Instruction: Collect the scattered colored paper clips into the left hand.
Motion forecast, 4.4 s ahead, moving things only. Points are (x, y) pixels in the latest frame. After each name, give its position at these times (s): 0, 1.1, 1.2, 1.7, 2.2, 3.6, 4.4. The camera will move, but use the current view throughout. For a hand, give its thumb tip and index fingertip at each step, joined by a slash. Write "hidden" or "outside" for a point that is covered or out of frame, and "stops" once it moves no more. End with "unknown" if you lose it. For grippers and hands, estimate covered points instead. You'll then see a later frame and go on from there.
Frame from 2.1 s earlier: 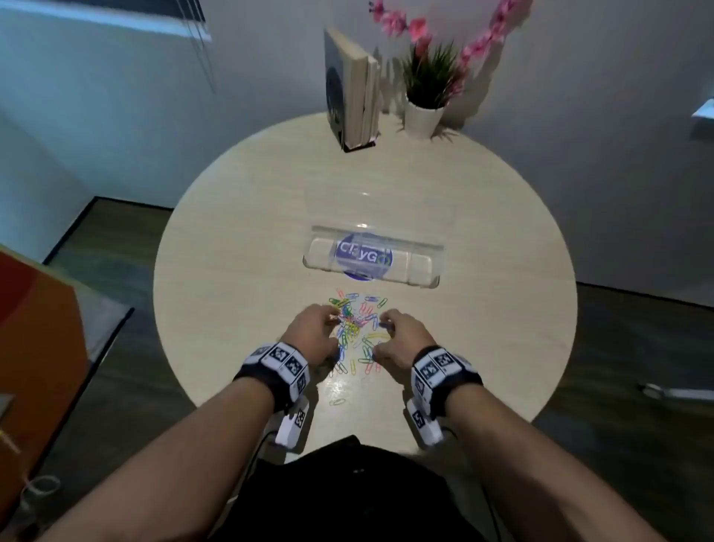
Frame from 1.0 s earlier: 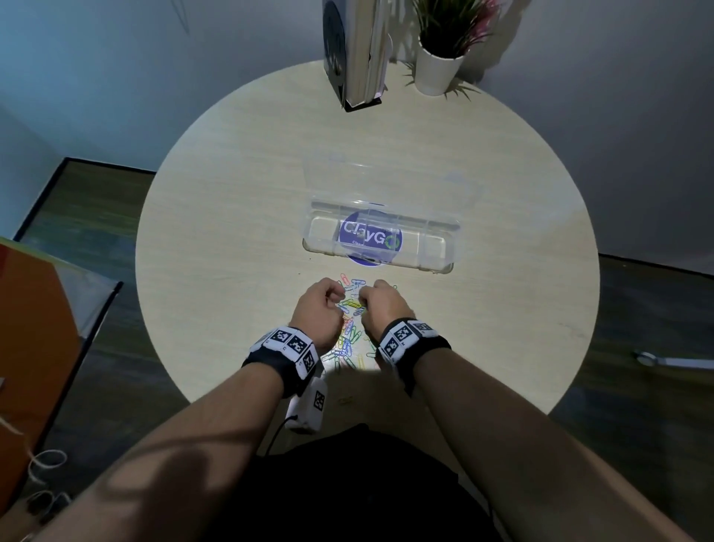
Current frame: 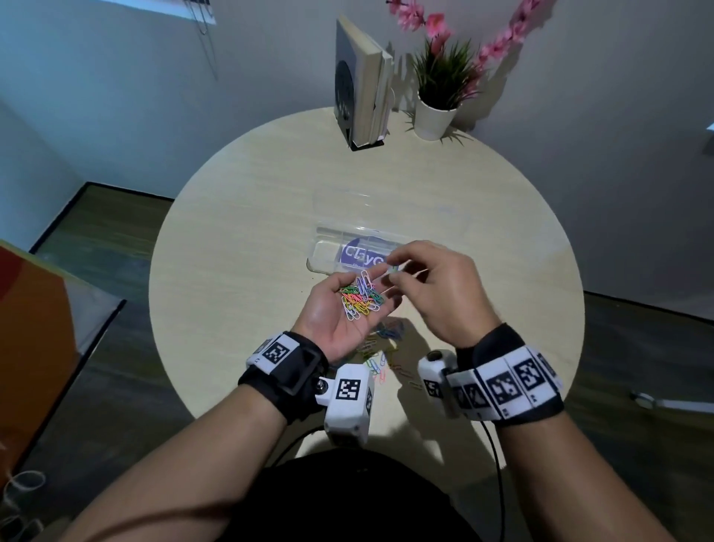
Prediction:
bunch of colored paper clips: (360, 297) (366, 315) (366, 313) (367, 312) (355, 316) (345, 291) (282, 286)
left hand: (362, 273)/(391, 268) (374, 281)/(399, 288) (377, 280)/(402, 288) (367, 283)/(402, 287) (362, 283)/(387, 286) (337, 273)/(370, 263) (269, 267)/(297, 260)
right hand: (392, 273)/(382, 266) (374, 284)/(375, 282) (374, 288)/(371, 284) (401, 275)/(391, 272) (357, 298)/(364, 296) (358, 285)/(352, 288) (330, 230)/(320, 230)

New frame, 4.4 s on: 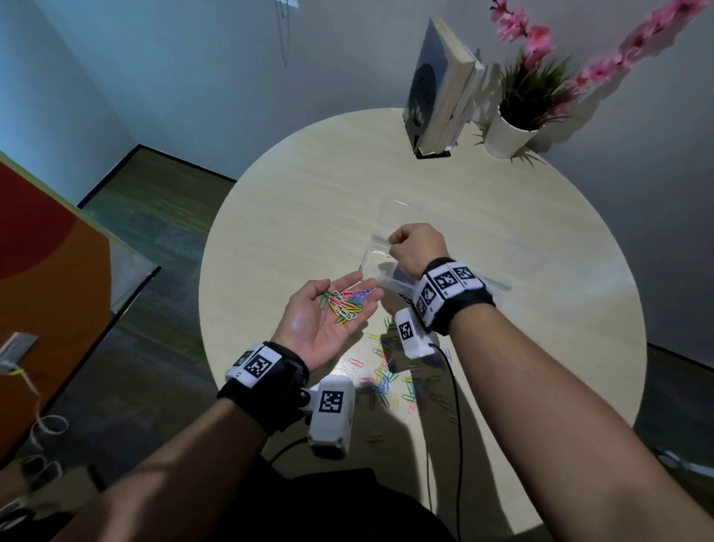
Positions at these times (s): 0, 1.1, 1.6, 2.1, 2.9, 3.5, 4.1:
bunch of colored paper clips: (345, 304) (412, 344) (374, 327) (395, 322) (403, 348) (400, 342) (377, 325)
left hand: (334, 282)/(363, 279) (408, 314)/(441, 316) (370, 301)/(403, 301) (392, 295)/(425, 294) (402, 320)/(438, 320) (399, 312)/(438, 317) (379, 299)/(414, 299)
right hand: (396, 248)/(385, 246) (441, 313)/(447, 316) (428, 263)/(422, 262) (431, 291)/(430, 292) (432, 342)/(418, 338) (433, 335)/(436, 335) (443, 277)/(447, 282)

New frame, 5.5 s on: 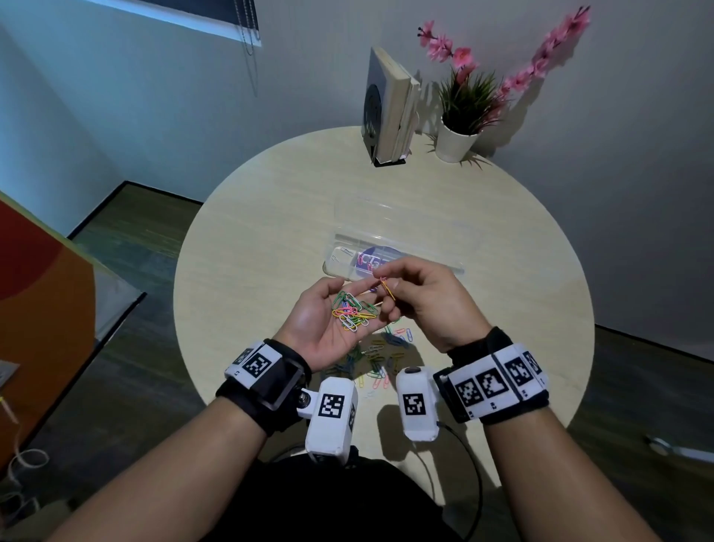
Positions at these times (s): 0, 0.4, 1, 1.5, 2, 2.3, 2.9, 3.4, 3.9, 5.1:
bunch of colored paper clips: (354, 312) (355, 308) (354, 304) (355, 304) (357, 307) (352, 305) (335, 284) (352, 293) (347, 321) (319, 304)
left hand: (348, 282)/(387, 282) (349, 280)/(389, 277) (352, 277)/(392, 278) (353, 277)/(391, 276) (356, 280)/(389, 284) (352, 281)/(387, 281) (336, 261)/(368, 259) (351, 267)/(388, 268) (349, 293)/(385, 293) (320, 276)/(354, 277)
right hand: (388, 284)/(373, 277) (381, 295)/(370, 289) (374, 289)/(358, 287) (374, 312)/(360, 302) (375, 298)/(354, 289) (402, 283)/(400, 286) (426, 259)/(418, 263) (373, 282)/(371, 283) (370, 304)/(370, 309) (377, 252)/(379, 252)

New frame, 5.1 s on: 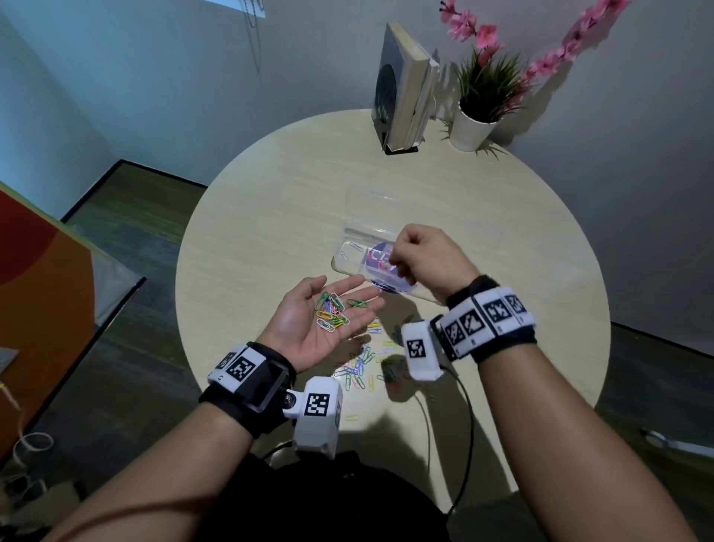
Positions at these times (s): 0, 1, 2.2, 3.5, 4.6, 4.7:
bunch of colored paper clips: (331, 312) (348, 310) (353, 299) (363, 328) (370, 317) (368, 314)
left hand: (333, 282)/(369, 284) (343, 268)/(389, 278) (350, 269)/(386, 268) (363, 292)/(392, 303) (369, 282)/(411, 290) (364, 279)/(407, 287)
right hand: (394, 256)/(397, 258) (354, 304)/(358, 306) (413, 249)/(411, 250) (375, 306)/(368, 296) (400, 303)/(404, 311) (402, 299)/(407, 309)

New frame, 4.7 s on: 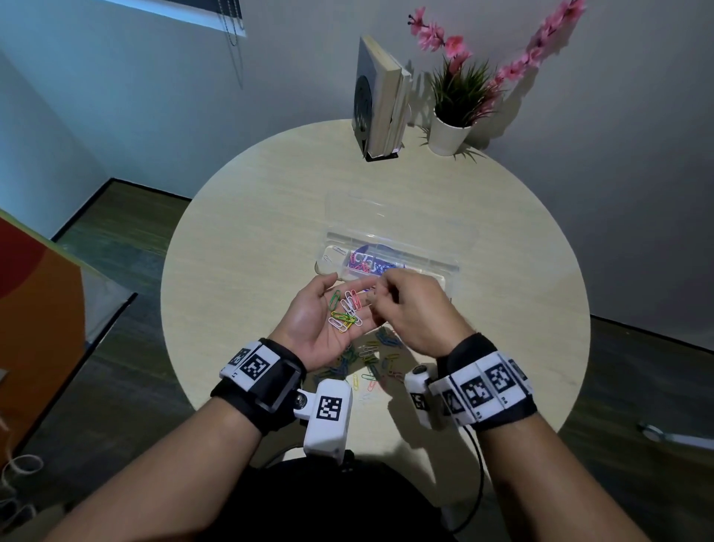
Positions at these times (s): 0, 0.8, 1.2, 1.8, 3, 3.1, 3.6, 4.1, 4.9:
bunch of colored paper clips: (345, 311) (344, 318) (348, 312) (341, 299) (356, 312) (353, 309) (345, 301) (353, 310) (325, 311)
left hand: (340, 277)/(381, 282) (322, 259)/(376, 272) (326, 253)/(385, 274) (313, 251)/(371, 271) (330, 260)/(391, 283) (327, 259)/(385, 282) (320, 252)/(375, 272) (329, 258)/(388, 276) (299, 262)/(354, 277)
right hand: (376, 294)/(380, 304) (341, 292)/(335, 294) (342, 284)/(344, 286) (450, 261)/(437, 265) (382, 272)/(387, 273) (418, 255)/(423, 257) (422, 247)/(422, 246) (359, 298)/(363, 295) (379, 256)/(379, 253)

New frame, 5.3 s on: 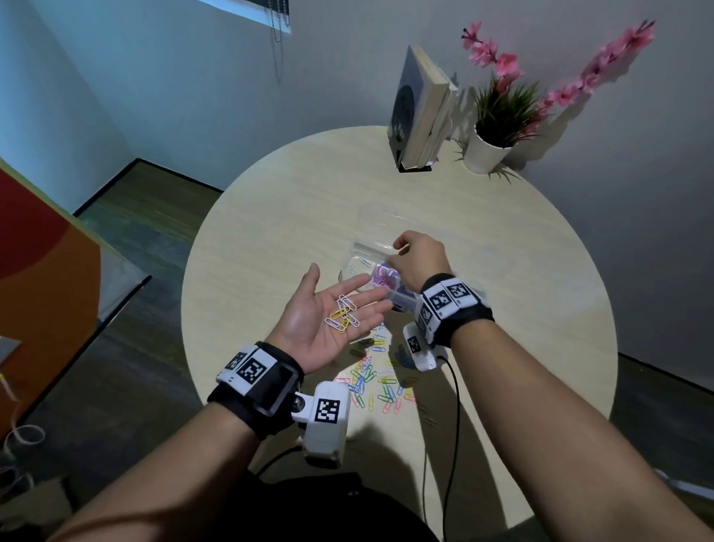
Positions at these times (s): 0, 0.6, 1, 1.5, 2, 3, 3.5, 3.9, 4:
bunch of colored paper clips: (343, 314) (368, 329) (371, 342) (371, 332) (371, 328) (365, 326) (354, 336) (350, 329) (349, 327)
left hand: (319, 263)/(370, 283) (346, 270)/(399, 282) (351, 278)/(406, 292) (343, 272)/(393, 286) (345, 273)/(394, 287) (352, 273)/(403, 291) (328, 274)/(391, 290) (322, 276)/(386, 299) (316, 272)/(379, 295)
right hand: (388, 257)/(391, 251) (366, 309)/(375, 310) (372, 321)/(381, 325) (398, 281)/(398, 289) (389, 329)/(390, 333) (410, 298)/(412, 281) (359, 339)/(353, 331) (345, 320)/(344, 326) (360, 281)/(360, 289)

